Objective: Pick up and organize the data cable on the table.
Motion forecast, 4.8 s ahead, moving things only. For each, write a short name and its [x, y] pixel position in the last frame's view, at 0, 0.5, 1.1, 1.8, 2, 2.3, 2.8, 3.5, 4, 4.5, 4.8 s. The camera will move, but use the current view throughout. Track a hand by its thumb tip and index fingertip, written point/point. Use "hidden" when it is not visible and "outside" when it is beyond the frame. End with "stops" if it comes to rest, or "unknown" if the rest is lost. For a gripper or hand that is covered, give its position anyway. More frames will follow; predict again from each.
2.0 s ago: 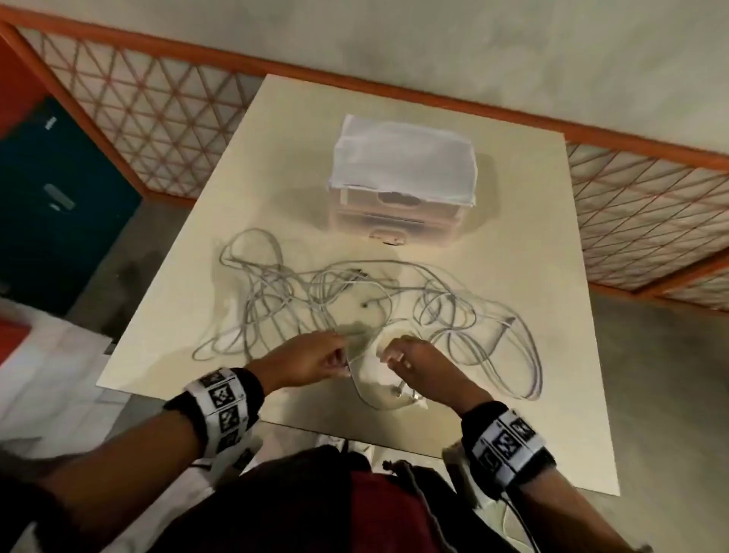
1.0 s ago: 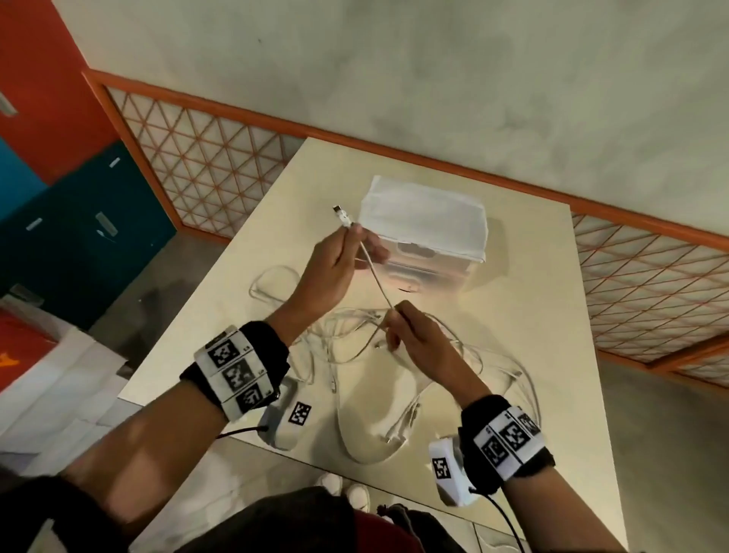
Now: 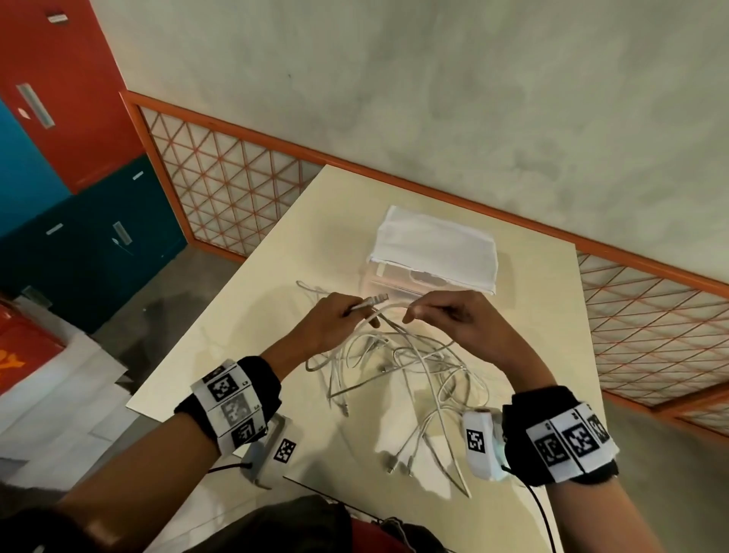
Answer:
bunch of white data cables: [399, 359] [401, 364] [406, 355] [400, 380] [413, 372] [413, 376] [415, 382] [404, 397] [390, 399] [412, 375] [418, 380]
left hand: [374, 301]/[381, 325] [390, 287]/[392, 311] [313, 310]/[322, 312] [386, 327]/[381, 342] [350, 302]/[346, 305] [365, 301]/[359, 301] [383, 336]/[369, 347] [426, 336]/[435, 368] [394, 234]/[403, 285] [400, 351]/[398, 333] [375, 243]/[365, 268]
right hand: [409, 310]/[403, 321] [416, 321]/[419, 335] [508, 256]/[486, 268] [410, 313]/[410, 320] [468, 345]/[477, 353] [504, 387]/[515, 373] [438, 459]/[439, 446] [418, 320]/[423, 317] [365, 365]/[364, 365] [422, 333]/[425, 336] [441, 314]/[450, 335]

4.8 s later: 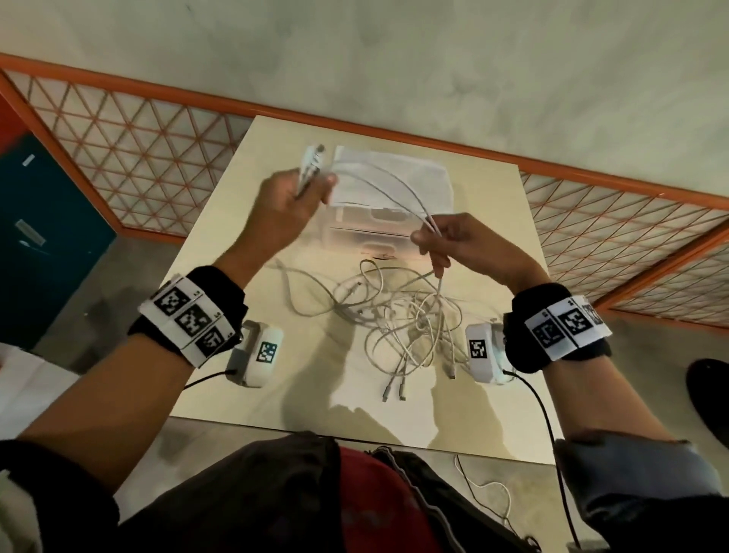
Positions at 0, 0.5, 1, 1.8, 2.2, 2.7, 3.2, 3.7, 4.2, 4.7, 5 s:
bunch of white data cables: [399, 306] [395, 296] [396, 294] [400, 297] [406, 291] [400, 304] [384, 332] [353, 338] [341, 342] [345, 331] [350, 337]
left hand: [331, 174]/[326, 204] [371, 237]/[365, 215] [338, 166]/[326, 198] [397, 230]/[410, 241] [378, 142]/[355, 177] [359, 218]/[326, 227] [310, 360]/[281, 358] [308, 388]/[293, 380] [343, 307]/[329, 285] [328, 211]/[330, 247] [251, 161]/[259, 202]
right hand: [410, 238]/[422, 257] [404, 227]/[411, 256] [422, 238]/[441, 265] [413, 240]/[412, 261] [438, 285]/[435, 290] [492, 242]/[493, 259] [437, 369]/[424, 353] [378, 337]/[370, 328] [362, 286]/[356, 281] [356, 240]/[330, 288] [388, 287]/[403, 316]

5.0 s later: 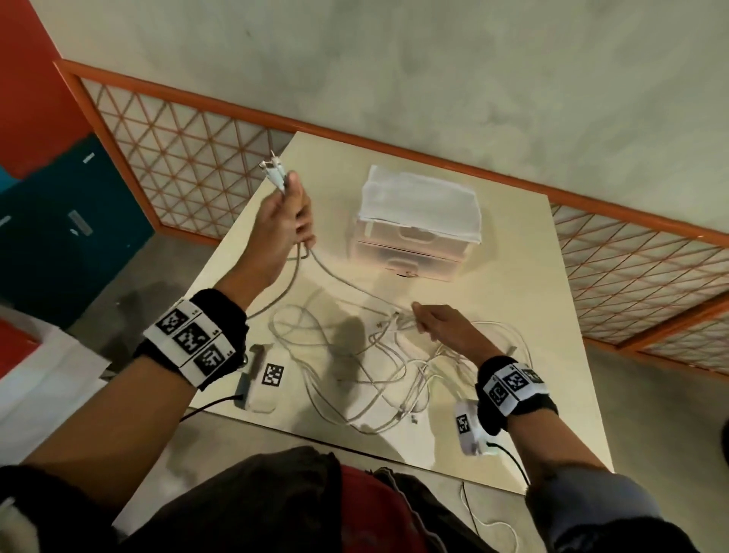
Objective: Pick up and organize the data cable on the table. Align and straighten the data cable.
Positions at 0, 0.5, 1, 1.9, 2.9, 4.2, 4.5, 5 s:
bunch of white data cables: [370, 348] [388, 345] [390, 345] [396, 341] [376, 361] [349, 339] [352, 351] [372, 350]
left hand: [296, 173]/[300, 211] [385, 258]/[378, 280] [314, 219]/[308, 228] [332, 202]/[326, 221] [301, 385]/[301, 398] [360, 255]/[356, 278] [334, 216]/[338, 249] [371, 252]/[356, 259]
right hand: [411, 304]/[423, 333] [415, 254]/[408, 283] [461, 286]/[466, 313] [448, 323]/[448, 336] [432, 350]/[424, 336] [365, 234]/[364, 234] [362, 284]/[358, 315] [421, 283]/[427, 299]

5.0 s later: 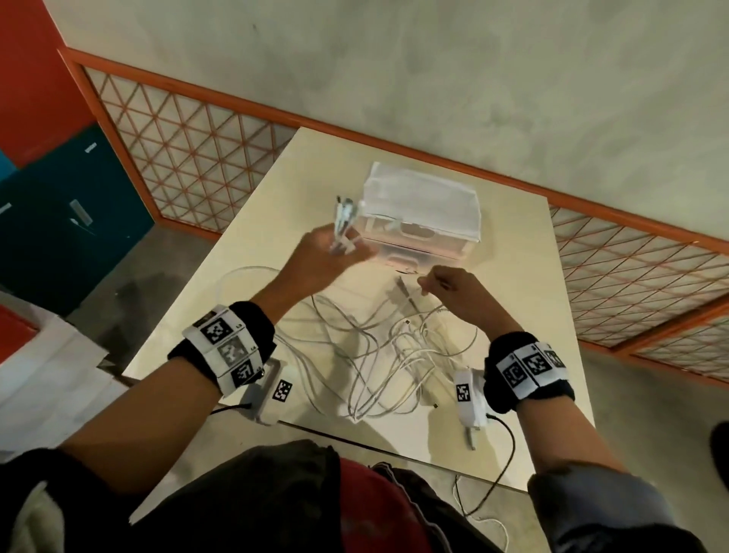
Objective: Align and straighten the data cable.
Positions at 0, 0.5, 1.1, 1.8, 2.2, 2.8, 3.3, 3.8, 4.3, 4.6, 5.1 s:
bunch of white data cables: [370, 342] [379, 333] [374, 334] [375, 337] [376, 338] [364, 335] [356, 308] [386, 325] [401, 307] [414, 310] [403, 310]
left hand: [373, 245]/[357, 252] [336, 207]/[332, 217] [385, 261]/[392, 252] [316, 210]/[296, 236] [301, 209]/[285, 228] [347, 236]/[348, 265] [375, 168]/[374, 217] [365, 279]/[350, 264] [305, 183]/[300, 195] [306, 233]/[288, 234] [404, 248]/[403, 277]
right hand: [421, 279]/[426, 295] [428, 269]/[431, 297] [407, 259]/[398, 254] [445, 263]/[466, 293] [477, 240]/[467, 247] [436, 304]/[420, 288] [313, 282]/[307, 286] [384, 267]/[394, 274] [406, 286]/[419, 297] [434, 256]/[440, 277] [411, 238]/[408, 275]

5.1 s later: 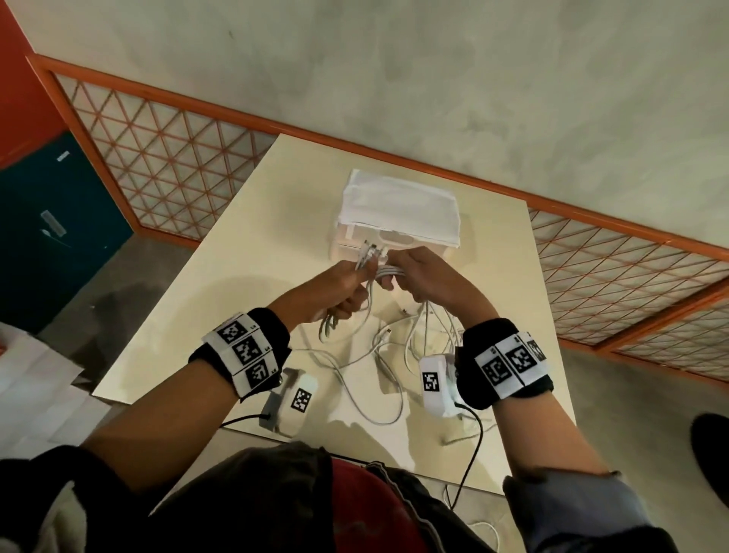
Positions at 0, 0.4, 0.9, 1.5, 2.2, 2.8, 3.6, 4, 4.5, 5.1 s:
bunch of white data cables: [382, 319] [390, 285] [382, 282] [373, 310] [323, 305] [329, 293] [343, 288] [339, 279] [333, 267] [336, 267]
left hand: [381, 257]/[381, 286] [338, 175]/[336, 203] [271, 188]/[282, 213] [378, 236]/[389, 242] [319, 224]/[297, 238] [317, 206]/[304, 217] [375, 268]/[372, 263] [354, 211]/[357, 244] [344, 153]/[347, 189] [321, 149]/[325, 188]
right hand: [387, 246]/[386, 284] [402, 284]/[425, 298] [433, 272]/[458, 285] [394, 229]/[398, 262] [391, 305]/[385, 309] [370, 328]/[367, 322] [357, 245]/[368, 235] [344, 274]/[356, 233] [313, 299]/[314, 256] [348, 285]/[351, 280]

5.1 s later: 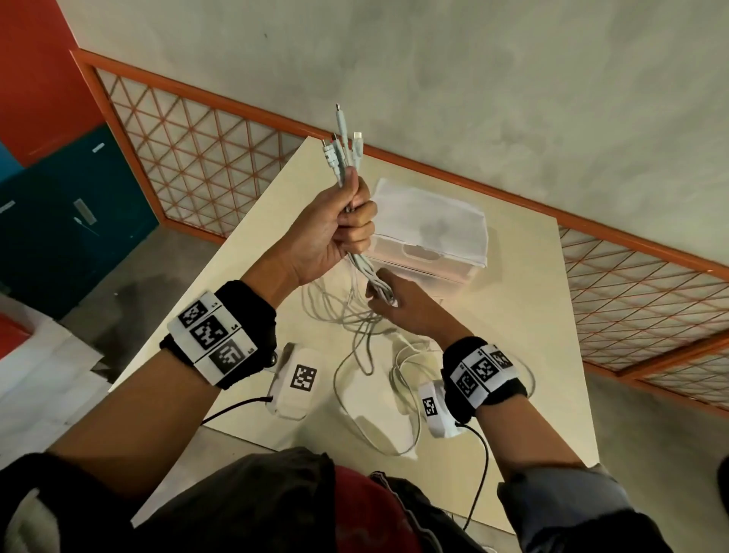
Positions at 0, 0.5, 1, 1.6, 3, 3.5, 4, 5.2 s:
bunch of white data cables: [359, 285] [339, 290] [354, 306] [357, 305] [370, 299] [391, 306] [383, 241] [389, 250]
left hand: [353, 166]/[354, 207] [338, 148]/[338, 186] [370, 186]/[368, 220] [380, 215]/[378, 244] [410, 188]/[384, 221] [400, 251]/[383, 269] [342, 170]/[337, 203] [334, 208]/[326, 228]
right hand: [369, 302]/[372, 297] [398, 313]/[400, 290] [450, 393]/[425, 393] [423, 282]/[424, 277] [384, 324]/[393, 338] [409, 268]/[422, 280] [413, 308]/[429, 315] [479, 276]/[486, 290]

